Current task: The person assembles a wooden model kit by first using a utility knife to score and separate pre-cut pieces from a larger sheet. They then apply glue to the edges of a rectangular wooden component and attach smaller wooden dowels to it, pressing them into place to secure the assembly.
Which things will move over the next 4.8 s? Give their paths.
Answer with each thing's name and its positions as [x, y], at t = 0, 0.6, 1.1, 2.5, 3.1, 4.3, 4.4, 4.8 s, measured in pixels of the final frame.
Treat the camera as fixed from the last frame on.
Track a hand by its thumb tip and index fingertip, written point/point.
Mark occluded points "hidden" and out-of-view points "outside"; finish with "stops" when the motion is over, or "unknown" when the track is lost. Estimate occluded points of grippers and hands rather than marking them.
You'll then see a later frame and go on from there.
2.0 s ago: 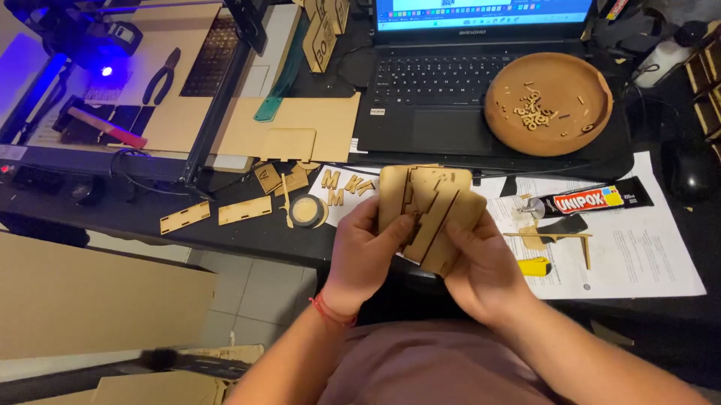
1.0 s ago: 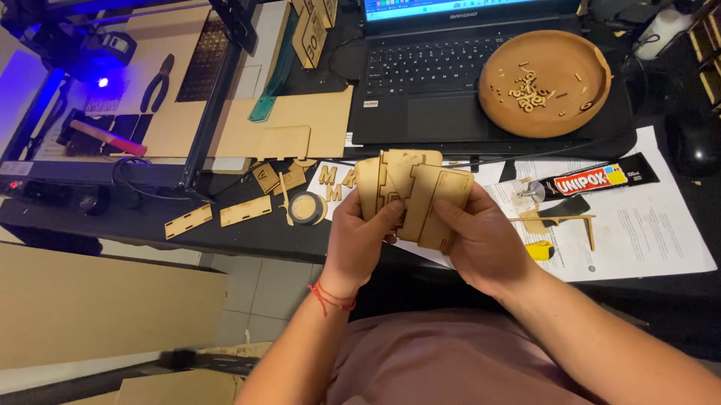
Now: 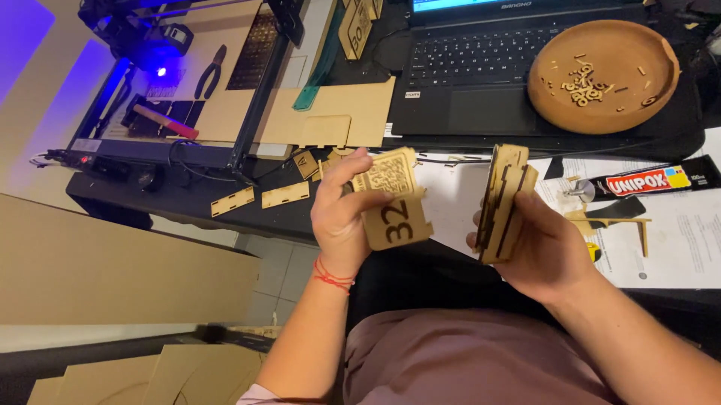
stack of laser-cut wooden panels: [504, 205] [470, 249] [487, 242] [425, 237] [421, 252] [190, 209] [193, 207] [184, 197]
wooden plaque with 32 and QR code: [391, 200] [429, 251] [328, 185] [326, 140] stops
left hand: [391, 195]/[391, 194] [402, 266]/[406, 248] [291, 182]/[289, 165] [415, 246]/[408, 228] [395, 249]/[389, 239] [183, 221]/[178, 212] [185, 218]/[175, 211] [223, 221]/[221, 195]
right hand: [521, 208]/[502, 193] [476, 242]/[462, 222] [502, 236]/[490, 210] [444, 232]/[451, 228] [451, 242]/[448, 228] [474, 262]/[463, 254] [473, 261]/[461, 253] [476, 265]/[464, 259]

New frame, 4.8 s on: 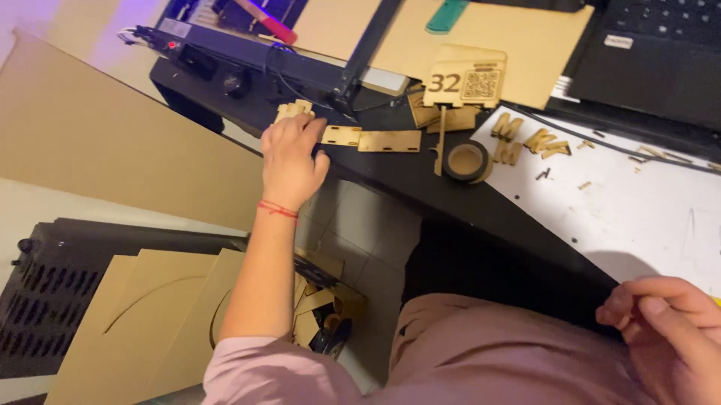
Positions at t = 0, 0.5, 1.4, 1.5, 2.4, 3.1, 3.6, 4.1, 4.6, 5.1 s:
slotted rectangular wooden strip: [338, 136] [343, 137] [638, 217] [640, 216] [602, 214] [604, 221] [605, 223] [604, 223] [605, 223] [602, 218]
yellow utility knife: outside outside outside outside [706, 291] [653, 267] [646, 266] [628, 278] stops
left hand: [319, 155]/[323, 125] [330, 142]/[331, 134] [617, 233]/[648, 193] [624, 232]/[648, 165] [596, 200]/[620, 176] [613, 187]/[615, 174] [614, 189]/[618, 174] [610, 190]/[611, 178] [611, 191]/[609, 180] [609, 188]/[614, 174]
right hand: [647, 307]/[628, 292] [670, 324]/[649, 309] outside outside [693, 310]/[686, 266] [663, 289]/[648, 265] [661, 287]/[641, 264] [645, 305]/[624, 266] [640, 301]/[617, 265] [647, 306]/[623, 269]

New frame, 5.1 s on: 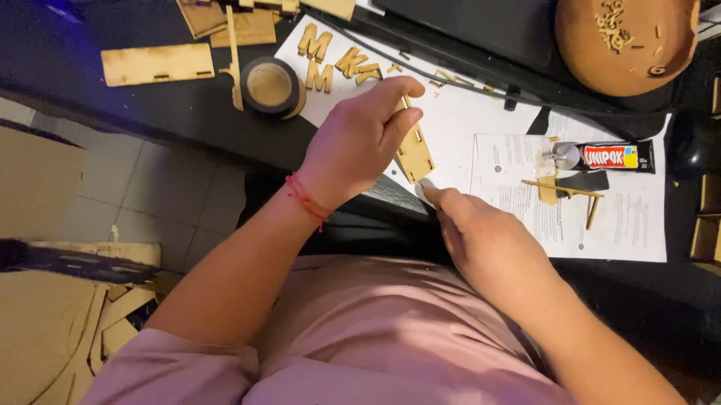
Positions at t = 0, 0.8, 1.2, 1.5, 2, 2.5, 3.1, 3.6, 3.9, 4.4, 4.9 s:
slotted rectangular wooden strip: [410, 145] [411, 147] [411, 147] [412, 147] [412, 146] [433, 146] [588, 138] [508, 166] [509, 145] [470, 152] [450, 132]
yellow utility knife: [431, 199] [433, 198] [432, 201] [434, 203] [447, 203] [490, 170] [654, 189] [567, 184] [563, 159] [498, 178] [491, 150]
left hand: [414, 112]/[416, 97] [411, 115]/[414, 100] [411, 115]/[412, 101] [412, 115]/[415, 101] [411, 115]/[415, 101] [437, 133]/[431, 97] [426, 172]/[430, 176] [466, 121]/[486, 98] [462, 135]/[473, 126] [427, 139]/[442, 134] [151, 89]/[116, 40]
right hand: [448, 223]/[429, 193] [453, 218]/[425, 182] [450, 215]/[424, 182] [453, 221]/[423, 186] [447, 222]/[428, 193] [444, 183]/[460, 146] [606, 168]/[606, 180] [533, 184]/[539, 195] [531, 161]/[529, 162] [480, 190]/[483, 158] [463, 159]/[473, 123]

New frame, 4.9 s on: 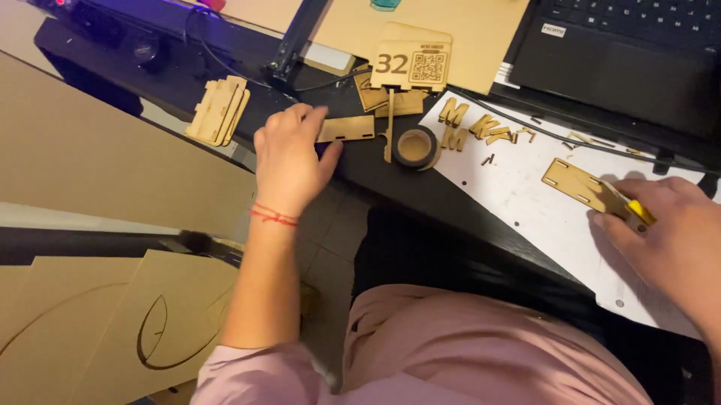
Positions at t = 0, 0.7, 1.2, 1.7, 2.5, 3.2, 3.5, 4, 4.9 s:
slotted rectangular wooden strip: [341, 129] [512, 149] [511, 148] [508, 144] [512, 149] [510, 148] [509, 149] [511, 149] [490, 124]
yellow utility knife: [638, 210] [584, 190] [544, 162] [516, 149] [536, 140] [538, 170] [537, 172] [539, 195] [655, 220]
left hand: [338, 143]/[325, 113] [527, 162]/[515, 105] [512, 156]/[498, 167] [510, 157]/[495, 168] [509, 157]/[493, 172] [508, 158]/[495, 169] [507, 159]/[495, 168] [509, 159]/[495, 168] [489, 133]/[459, 167]
right hand: [600, 216]/[616, 181] [541, 184]/[536, 194] [548, 177]/[541, 165] [522, 167]/[522, 159] [544, 160]/[542, 148] [546, 187]/[545, 184] [540, 188]/[545, 191] [545, 209]/[546, 205] [627, 224]/[629, 220]

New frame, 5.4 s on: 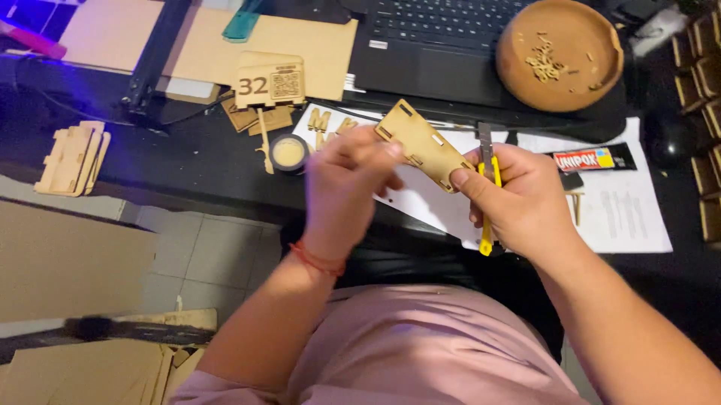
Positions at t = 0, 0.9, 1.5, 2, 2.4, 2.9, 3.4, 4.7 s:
slotted rectangular wooden strip: [435, 160] [435, 160] [435, 160] [435, 160] [435, 160] [444, 141] [428, 146] [431, 143]
slotted rectangular wooden strip: [425, 145] [481, 288] [475, 293] [426, 201] [394, 188] stops
yellow utility knife: [488, 186] [574, 275] [562, 303] [453, 235] [543, 216] stops
left hand: [398, 149]/[394, 150] [487, 375]/[543, 245] [451, 325]/[452, 288] [419, 169]/[426, 163] [424, 157]/[426, 155] [458, 158]/[457, 153] [483, 182]/[478, 170] [477, 186]/[476, 164]
right hand: [458, 177]/[461, 178] [548, 274]/[536, 274] [526, 302]/[528, 305] [459, 223]/[457, 209] [513, 223]/[502, 208] [591, 175]/[578, 152] [594, 173]/[576, 155] [598, 180]/[596, 140]

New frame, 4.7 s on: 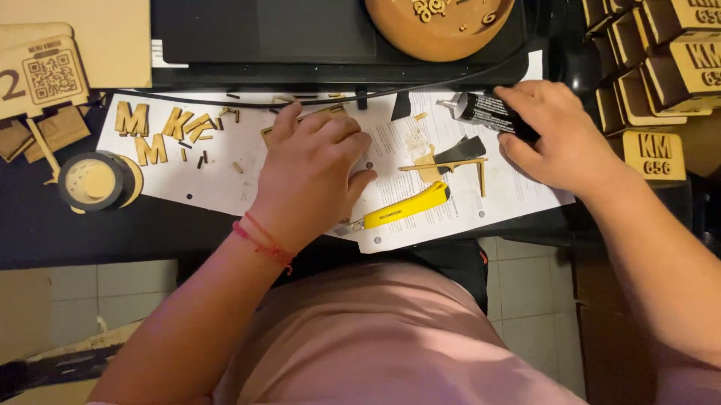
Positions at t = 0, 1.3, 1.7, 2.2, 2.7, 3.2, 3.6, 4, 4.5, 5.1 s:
thin L-shaped wooden stick: [446, 164] [504, 140] [448, 139] [444, 141] [436, 149] [441, 147] [437, 148] [427, 139] [426, 143] [426, 149]
right hand: [505, 139]/[500, 90] [500, 157]/[497, 162] [461, 152]/[448, 130] [464, 151]/[445, 138] [460, 161]/[444, 152] [441, 167]/[439, 130] [433, 155]/[433, 140] [440, 148]/[433, 130] [452, 154]/[434, 137] [456, 167]/[431, 143]

